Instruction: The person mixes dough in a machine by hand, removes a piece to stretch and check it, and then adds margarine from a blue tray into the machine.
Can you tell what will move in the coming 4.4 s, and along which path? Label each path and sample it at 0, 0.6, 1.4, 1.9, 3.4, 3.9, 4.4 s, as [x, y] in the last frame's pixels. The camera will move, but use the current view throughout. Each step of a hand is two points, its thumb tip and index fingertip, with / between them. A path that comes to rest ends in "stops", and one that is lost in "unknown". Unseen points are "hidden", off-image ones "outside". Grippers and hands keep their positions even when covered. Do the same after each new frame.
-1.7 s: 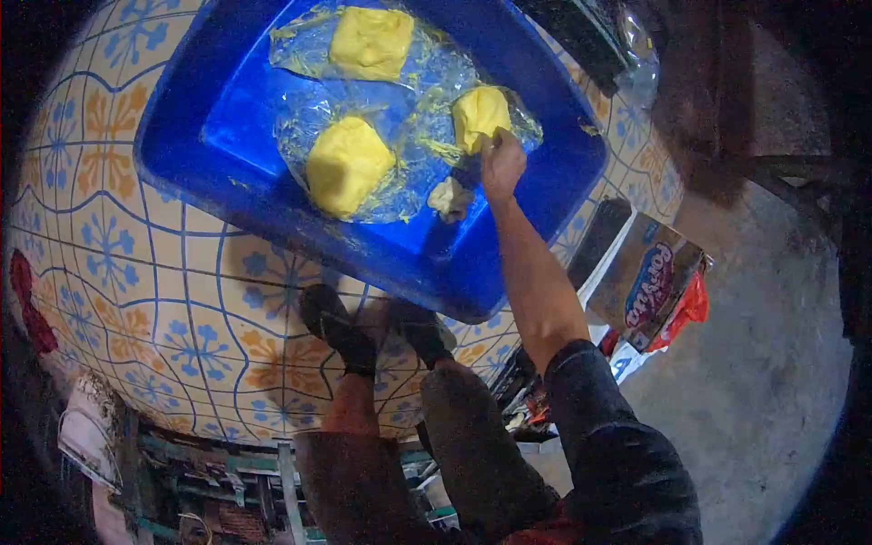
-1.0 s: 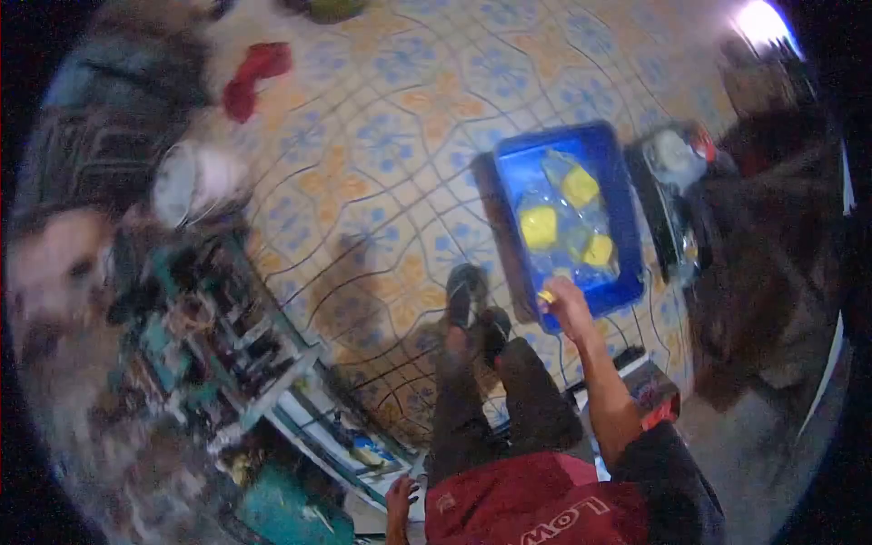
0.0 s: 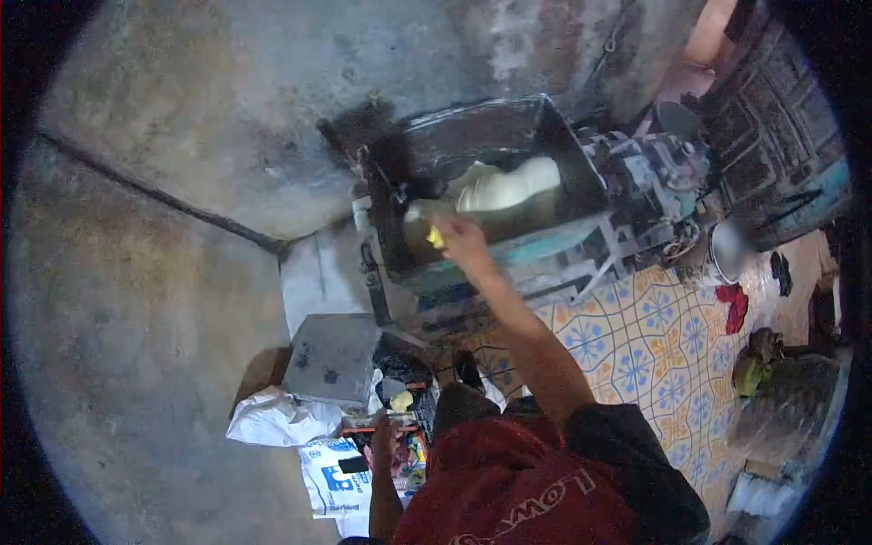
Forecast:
small lump of yellow margarine: [435, 237] [390, 241] stops
large mass of pale dough: [493, 188] [493, 188] [463, 199] [475, 212] [464, 201] [454, 205] [461, 202]
left hand: [394, 426]/[396, 424] [424, 384]/[425, 379] [360, 253]/[363, 258] [358, 259]/[365, 257] [361, 251]/[374, 258] stops
right hand: [438, 217]/[441, 223] [394, 245]/[392, 249] [520, 175]/[520, 170] [543, 166]/[534, 158] [520, 169]/[517, 161] [490, 172]/[488, 164] [460, 207]/[456, 190]

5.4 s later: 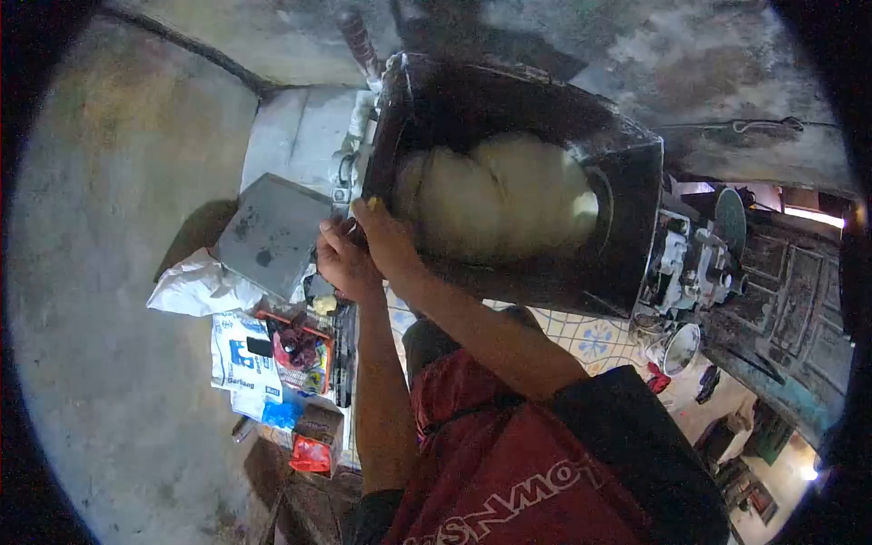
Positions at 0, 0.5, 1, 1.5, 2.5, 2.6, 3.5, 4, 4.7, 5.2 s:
large mass of pale dough: [493, 199] [487, 195] [488, 200] [500, 194] [501, 200] [493, 198] [479, 200] [473, 196] [473, 187] [489, 198]
right hand: [352, 220]/[352, 215] [526, 201]/[516, 198] [598, 199]/[601, 196] [540, 250]/[542, 231] [587, 214]/[588, 204] [572, 212]/[575, 198] [541, 206]/[536, 183] [529, 194]/[536, 176] [501, 227]/[507, 206] [610, 210]/[618, 192]

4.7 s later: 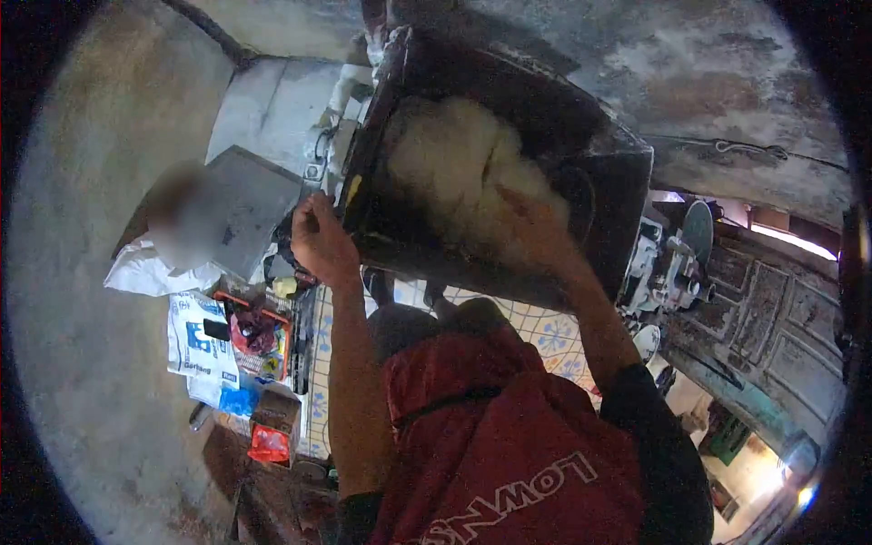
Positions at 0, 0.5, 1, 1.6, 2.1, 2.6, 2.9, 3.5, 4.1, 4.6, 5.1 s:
small lump of yellow margarine: [353, 188] [353, 188] [353, 188] [353, 188] [355, 191] [580, 210] [583, 216] [572, 216] hidden hidden hidden
large mass of pale dough: [466, 174] [482, 188] [471, 187] [490, 174] [498, 192] [475, 188] [484, 190] [477, 188] [461, 183] [470, 186] [455, 177]
left hand: [317, 197]/[320, 200] [320, 198]/[327, 200] [315, 198]/[320, 198] [309, 200]/[328, 197] [300, 203]/[324, 198] [298, 204]/[319, 196] [302, 201]/[320, 198] [306, 201]/[323, 196] stops
right hand: [492, 219]/[496, 197] [598, 211]/[606, 195] [488, 233]/[499, 187] [428, 195]/[428, 177] [346, 209]/[354, 207] [585, 205]/[590, 188] [587, 215]/[585, 205] [581, 207]/[573, 205] [532, 178]/[533, 175] [475, 197]/[474, 176] [520, 207]/[523, 198]

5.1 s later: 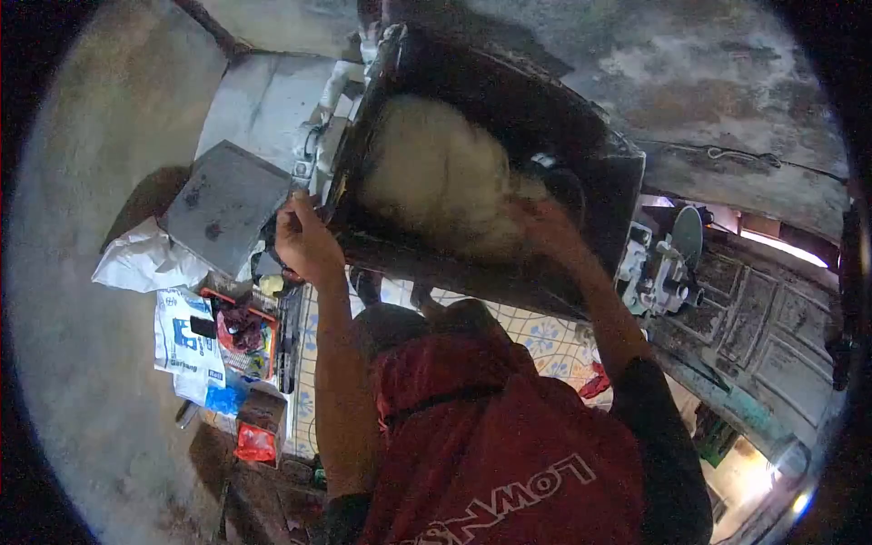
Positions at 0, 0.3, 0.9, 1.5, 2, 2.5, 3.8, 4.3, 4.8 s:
large mass of pale dough: [444, 177] [478, 187] [460, 181] [450, 184] [466, 190] [466, 190] [474, 190] [460, 181] [466, 191]
left hand: [296, 195]/[310, 200] [298, 197]/[311, 197] [296, 200]/[305, 198] [296, 198]/[307, 202] [279, 210]/[307, 197] [286, 201]/[307, 195] [302, 203]/[311, 203] stops
right hand: [509, 209]/[513, 200] [628, 203]/[621, 194] [520, 209]/[531, 177] [501, 210]/[502, 202] [303, 196]/[323, 180] [607, 155]/[561, 153] [513, 235]/[525, 206] [603, 177]/[574, 166] [549, 179]/[545, 175]

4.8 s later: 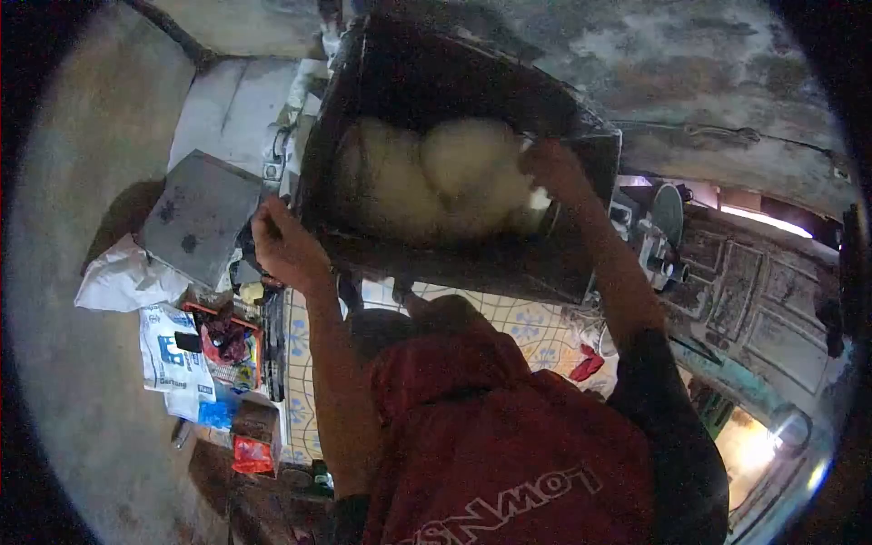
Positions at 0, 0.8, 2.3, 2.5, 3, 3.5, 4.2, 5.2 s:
right hand: [524, 163]/[519, 159] [504, 216]/[501, 189] [489, 196]/[484, 199] [531, 187]/[539, 181] [523, 189]/[525, 164] [521, 238]/[520, 228] [494, 216]/[495, 188] [547, 214]/[548, 203]

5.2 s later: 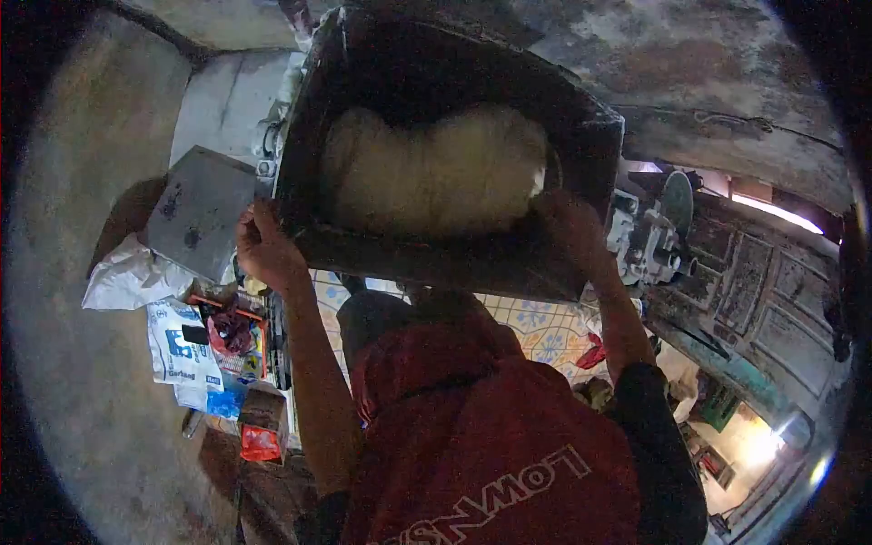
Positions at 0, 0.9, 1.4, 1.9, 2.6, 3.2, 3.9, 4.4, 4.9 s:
large mass of pale dough: [436, 172] [426, 170] [419, 166] [411, 171] [420, 168] [432, 170] [424, 159] [426, 172] [432, 171]
right hand: [541, 208]/[543, 195] [516, 195]/[517, 172] [488, 205]/[483, 179] [499, 220]/[488, 191] [500, 195]/[494, 165] [539, 231]/[541, 222] [501, 239]/[497, 217] [511, 225]/[512, 202] [445, 208]/[421, 192]

